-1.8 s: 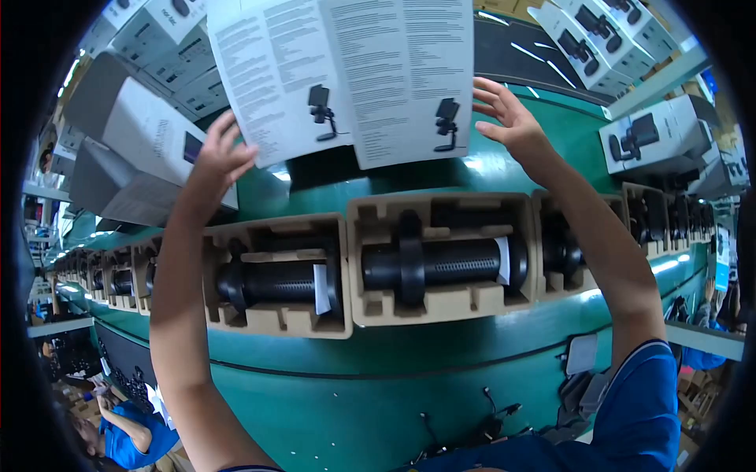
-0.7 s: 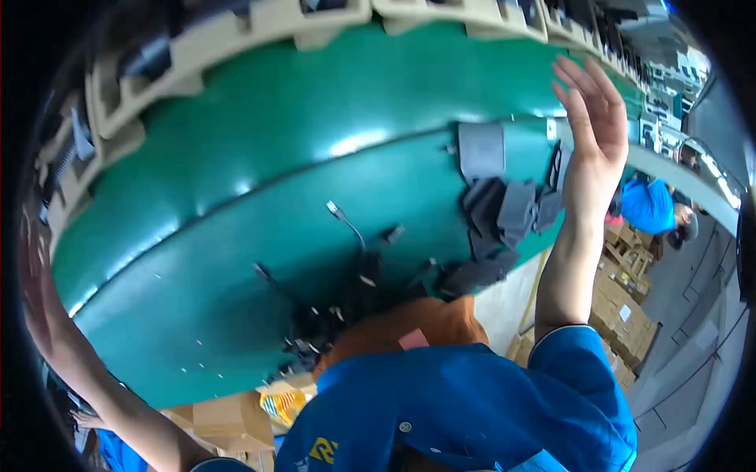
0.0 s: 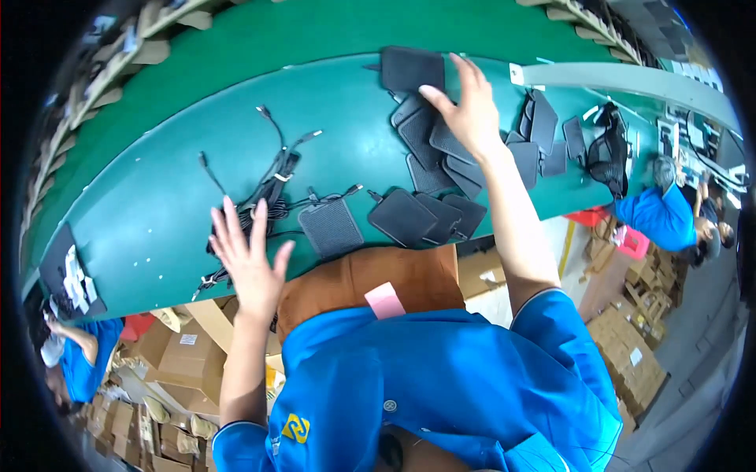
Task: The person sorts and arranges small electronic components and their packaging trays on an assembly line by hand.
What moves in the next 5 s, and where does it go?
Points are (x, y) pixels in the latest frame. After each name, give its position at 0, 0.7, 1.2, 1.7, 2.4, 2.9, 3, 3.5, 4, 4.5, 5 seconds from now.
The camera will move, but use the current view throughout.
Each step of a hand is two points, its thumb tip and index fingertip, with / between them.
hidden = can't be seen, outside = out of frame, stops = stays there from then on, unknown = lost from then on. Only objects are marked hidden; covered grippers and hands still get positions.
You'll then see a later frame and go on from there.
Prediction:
black square pop filter: (412, 70) outside outside outside stops
bundled black USB cable: hidden hidden (264, 158) (265, 157) (316, 87) (325, 112) (322, 112) (306, 130) (362, 190) (321, 94) outside
right hand: (430, 91)/(460, 59) outside outside (277, 131)/(242, 128) (301, 104)/(297, 117) (303, 185)/(294, 187) (304, 164)/(295, 165) (307, 180)/(296, 153) (357, 236)/(322, 193) (355, 104)/(337, 82) outside

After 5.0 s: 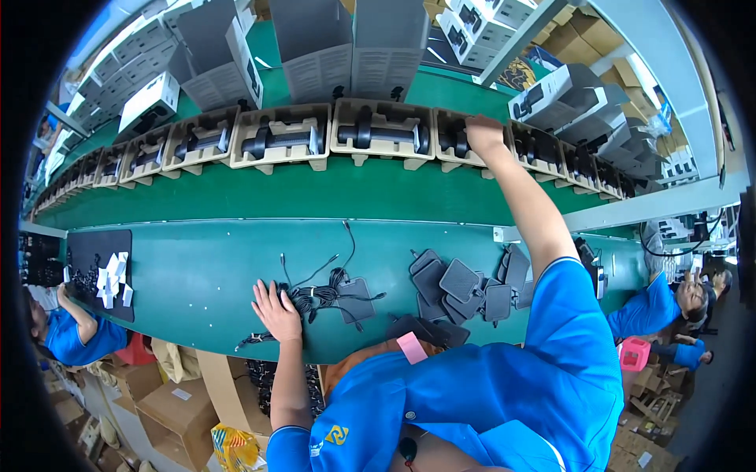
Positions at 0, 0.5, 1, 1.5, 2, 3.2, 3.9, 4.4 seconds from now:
black square pop filter: (459, 280) (459, 280) (459, 280) (459, 280) (459, 280) (423, 248) (407, 168) (428, 109)
left hand: (282, 295)/(272, 283) (278, 293)/(270, 281) (268, 295)/(261, 284) (269, 295)/(262, 285) (266, 286)/(257, 277) (303, 296)/(285, 273) (356, 300)/(359, 300) (273, 343)/(275, 343)
right hand: (469, 130)/(473, 125) (444, 125)/(446, 126) (439, 126)/(441, 130) (446, 155)/(449, 147) (371, 283)/(370, 273) (438, 252)/(443, 252) (427, 165)/(430, 169) (439, 101)/(445, 106)

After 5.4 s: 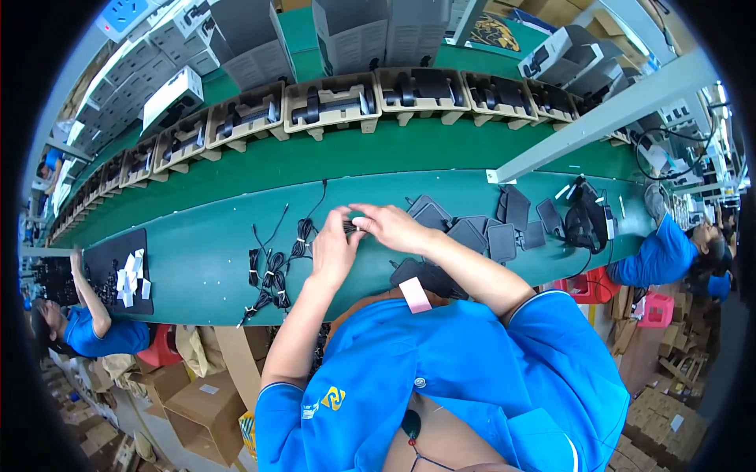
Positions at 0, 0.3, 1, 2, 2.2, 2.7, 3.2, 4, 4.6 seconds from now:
black square pop filter: (318, 254) (318, 254) (318, 254) (318, 254) (318, 254) (318, 254) (318, 254) (312, 248) (306, 243)
bundled black USB cable: (351, 227) (387, 186) (372, 236) (410, 85) hidden hidden hidden hidden hidden
left hand: (356, 233)/(353, 215) (371, 232)/(348, 204) (361, 252)/(360, 246) unknown
right hand: (359, 221)/(356, 212) (389, 180)/(375, 185) (377, 241)/(374, 229) (414, 82)/(414, 72) (417, 86)/(421, 76) (422, 93)/(418, 86) (417, 98)/(411, 83) (367, 252)/(360, 244) (344, 255)/(334, 244)

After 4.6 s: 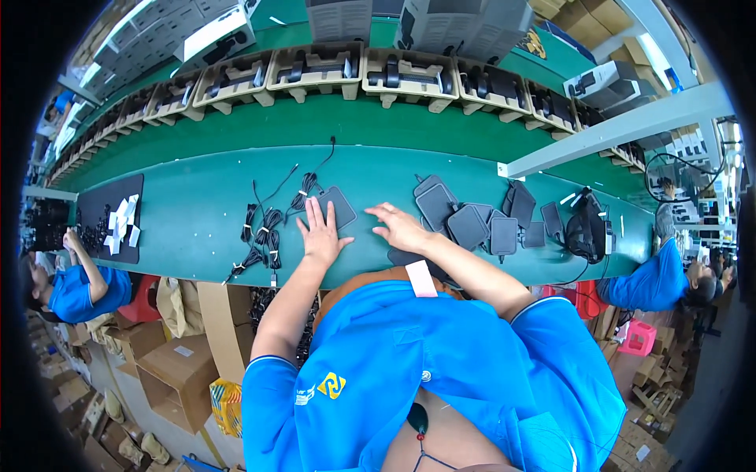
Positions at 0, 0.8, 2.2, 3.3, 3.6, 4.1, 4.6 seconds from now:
black square pop filter: (335, 208) (359, 202) (444, 75) stops
bundled black USB cable: (305, 190) (305, 190) (305, 183) (353, 221) (336, 217) (370, 59) (388, 47)
left hand: (345, 231)/(328, 204) (347, 220)/(346, 198) (306, 198)/(296, 195) (348, 226)/(343, 212) (344, 224)/(332, 207) (273, 229)/(259, 218) (273, 225)/(261, 214)
right hand: (378, 226)/(368, 212) (375, 215)/(373, 202) (385, 193)/(379, 184) (360, 206)/(355, 192) (350, 223)/(351, 216) (371, 57)/(380, 64) (393, 43)/(405, 47)

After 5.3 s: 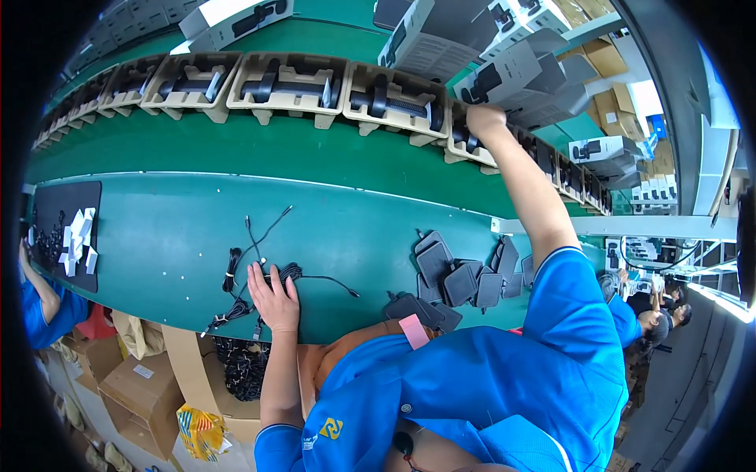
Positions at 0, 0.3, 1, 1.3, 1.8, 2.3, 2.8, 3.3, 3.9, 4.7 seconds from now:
black square pop filter: (461, 284) (461, 284) (461, 284) (461, 284) (445, 273) (422, 264) (430, 249) (469, 112) (433, 105) (453, 113)
bundled black USB cable: (288, 273) (288, 273) (288, 273) (288, 273) (288, 273) (288, 273) (288, 273) (288, 273) (288, 273) (326, 252)
left hand: (285, 278)/(273, 266) (285, 276)/(272, 264) (283, 275)/(272, 262) (282, 275)/(271, 263) (298, 259)/(291, 247) (410, 275)/(399, 246) (409, 274)/(398, 254) (352, 311)/(349, 299) (304, 301)/(295, 288) (327, 270)/(322, 256)
right hand: (475, 118)/(478, 121) (460, 119)/(459, 115) (462, 137)/(462, 135) (467, 151)/(471, 144) (433, 300)/(467, 275) (436, 285)/(443, 257) (454, 256)/(453, 246) (494, 113)/(494, 105) (442, 111)/(442, 98) (328, 280)/(315, 259)

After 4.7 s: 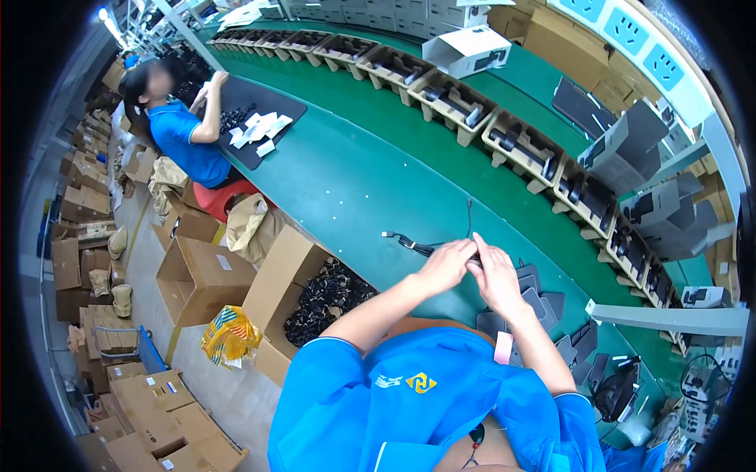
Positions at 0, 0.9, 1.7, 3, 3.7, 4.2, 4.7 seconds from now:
bundled black USB cable: (474, 255) (478, 291) (586, 202) hidden hidden hidden hidden
bundled black USB cable: hidden (464, 251) (464, 251) (464, 251) (442, 235) (496, 233) (492, 233)
bundled black USB cable: (418, 247) (418, 247) (418, 247) (405, 238) (398, 237) (394, 236) (390, 238)
left hand: (474, 260)/(477, 248) (482, 298)/(482, 297) (427, 267)/(433, 254) (411, 248)/(409, 229) (415, 260)/(409, 242) (403, 239)/(398, 228) (465, 273)/(463, 282)
right hand: (475, 263)/(474, 245) (489, 292)/(484, 272) (586, 202)/(589, 204) (572, 178)/(572, 182) (451, 248)/(453, 232) (494, 229)/(488, 229) (496, 241)/(493, 237)

